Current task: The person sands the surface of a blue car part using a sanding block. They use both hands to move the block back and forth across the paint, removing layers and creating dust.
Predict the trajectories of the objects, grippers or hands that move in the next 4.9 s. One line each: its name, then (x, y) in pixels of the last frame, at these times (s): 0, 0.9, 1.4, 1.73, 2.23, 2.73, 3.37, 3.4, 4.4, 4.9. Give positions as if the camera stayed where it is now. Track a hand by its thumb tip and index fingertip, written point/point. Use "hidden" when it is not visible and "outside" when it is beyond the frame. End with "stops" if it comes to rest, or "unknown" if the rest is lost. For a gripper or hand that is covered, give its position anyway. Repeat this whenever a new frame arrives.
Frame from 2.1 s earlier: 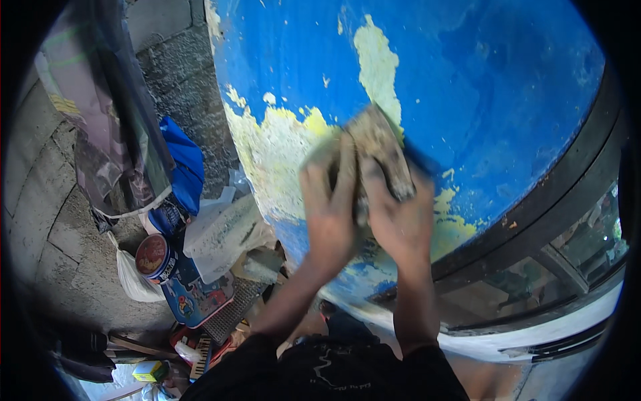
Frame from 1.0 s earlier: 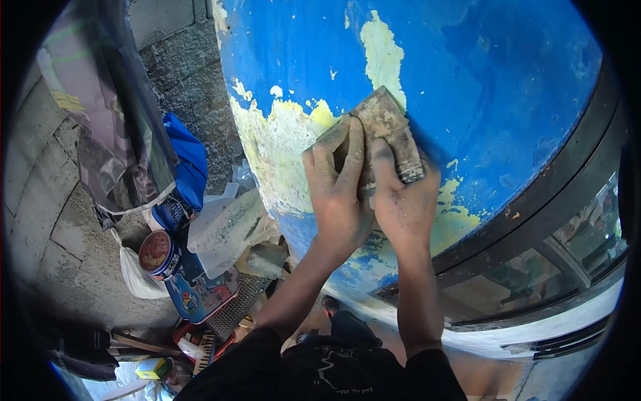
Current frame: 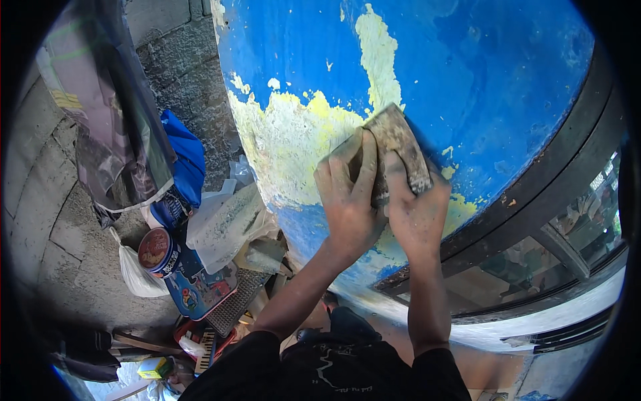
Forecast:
worn rectangular scraper (sanding block): (379, 157) (376, 140) (385, 161) (384, 150) (393, 158) (388, 132) (393, 140) (388, 126) (382, 152) (381, 154)
left hand: (378, 171)/(365, 131) (382, 158)/(363, 104) (391, 172)/(373, 121) (403, 177)/(379, 125) (413, 175)/(387, 118) (411, 165)/(380, 106) (408, 165)/(389, 112) (406, 161)/(383, 107) (395, 166)/(369, 116) (387, 165)/(367, 120)
right hand: (395, 149)/(395, 135) (393, 126)/(391, 119) (402, 135)/(400, 122) (402, 135)/(402, 125) (408, 136)/(409, 120) (410, 125)/(411, 111) (413, 121)/(411, 102) (411, 117)/(410, 98) (387, 123)/(392, 108) (379, 121)/(382, 97)

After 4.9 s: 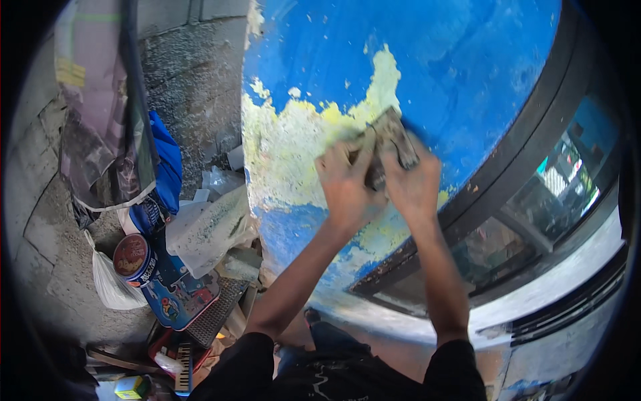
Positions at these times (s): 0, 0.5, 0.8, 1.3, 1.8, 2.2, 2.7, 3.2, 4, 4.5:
worn rectangular scraper (sanding block): (378, 151) (350, 188) (329, 186) (346, 176) (349, 172) (344, 152) (328, 147) (331, 160) (323, 153) (331, 150)
left hand: (378, 163)/(366, 126) (348, 198)/(356, 165) (324, 202)/(335, 161) (343, 183)/(342, 152) (352, 184)/(351, 155) (351, 174)/(353, 151) (336, 167)/(333, 140) (335, 180)/(337, 152) (329, 170)/(334, 142) (334, 165)/(339, 134)
right hand: (381, 125)/(382, 108) (368, 229)/(373, 207) (360, 245)/(354, 232) (339, 197)/(348, 165) (355, 170)/(355, 164) (354, 157)/(355, 152) (333, 154)/(336, 135) (325, 164)/(333, 148) (324, 159)/(337, 136) (333, 148)/(341, 131)

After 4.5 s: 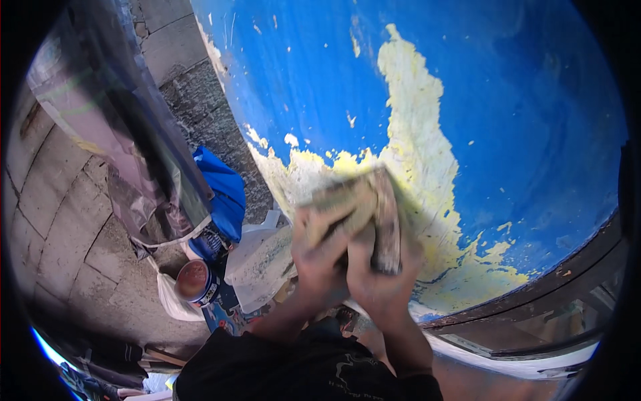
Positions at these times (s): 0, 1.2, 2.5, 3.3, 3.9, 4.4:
worn rectangular scraper (sanding block): (359, 216) (343, 185) (333, 202) (339, 195) (329, 175) (316, 192)
left hand: (371, 230)/(369, 191) (363, 227)/(354, 188) (350, 224)/(341, 185) (358, 215)/(346, 178) (351, 207)/(336, 171) (335, 213)/(320, 174)
right hand: (357, 216)/(373, 185) (341, 210)/(349, 178) (332, 215)/(345, 175) (343, 208)/(351, 177) (334, 195)/(338, 175) (308, 206)/(319, 183)

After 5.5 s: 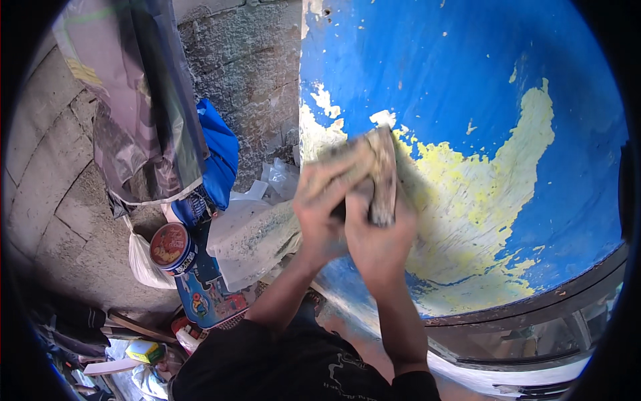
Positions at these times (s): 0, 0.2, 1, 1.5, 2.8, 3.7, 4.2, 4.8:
worn rectangular scraper (sanding block): (358, 177) (353, 199) (342, 186) (338, 164) (404, 316) (475, 272) (468, 295) (484, 284)
left hand: (371, 188)/(370, 153) (358, 210)/(359, 176) (349, 201)/(348, 166) (348, 181)/(345, 149) (397, 332)/(421, 297) (460, 285)/(481, 270) (456, 295)/(480, 285) (468, 294)/(488, 284)
right hand: (356, 184)/(369, 160) (339, 202)/(354, 180) (331, 189)/(343, 173) (339, 176)/(350, 153) (401, 318)/(409, 299) (484, 285)/(483, 267) (481, 297)/(479, 286) (492, 296)/(493, 281)

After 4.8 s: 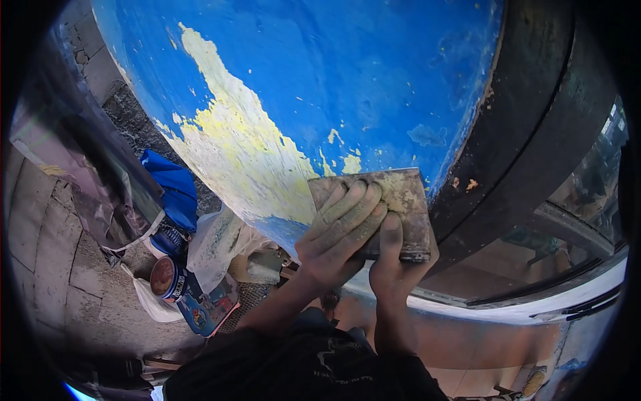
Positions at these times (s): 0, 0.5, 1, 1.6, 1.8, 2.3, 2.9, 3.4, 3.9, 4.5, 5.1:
worn rectangular scraper (sanding block): (374, 215) (371, 214) (347, 209) (324, 206) (323, 230) (325, 222) (320, 219) (326, 223) (330, 207) (340, 236) (363, 224)
left hand: (364, 231)/(377, 213) (362, 231)/(374, 210) (352, 224)/(349, 207) (325, 226)/(322, 207) (325, 233)/(324, 213) (324, 228)/(322, 207) (318, 229)/(315, 209) (321, 238)/(325, 213) (323, 233)/(331, 205) (332, 242)/(342, 221) (349, 256)/(367, 227)
right hand: (386, 226)/(387, 209) (385, 226)/(385, 208) (359, 210)/(358, 197) (327, 217)/(327, 209) (328, 227)/(327, 220) (326, 219)/(326, 210) (324, 215)/(322, 211) (332, 216)/(331, 208) (342, 215)/(341, 199) (349, 221)/(348, 215) (380, 230)/(376, 229)

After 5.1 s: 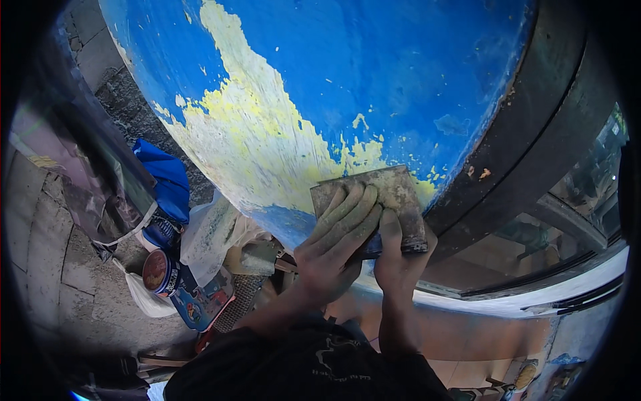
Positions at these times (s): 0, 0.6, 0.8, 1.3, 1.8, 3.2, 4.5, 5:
worn rectangular scraper (sanding block): (371, 214) (369, 229) (371, 230) (367, 230) (360, 200) (223, 176) (240, 158) (240, 165)
left hand: (355, 245)/(375, 216) (358, 243)/(368, 221) (356, 250)/(376, 225) (352, 251)/(366, 225) (356, 229)/(365, 207) (233, 191)/(213, 170) (255, 176)/(236, 134) (255, 181)/(236, 142)
right hand: (388, 219)/(383, 219) (383, 225)/(378, 218) (382, 233)/(378, 225) (376, 237)/(373, 223) (373, 206)/(372, 191) (250, 229)/(271, 189) (242, 146)/(250, 143) (240, 148)/(248, 149)

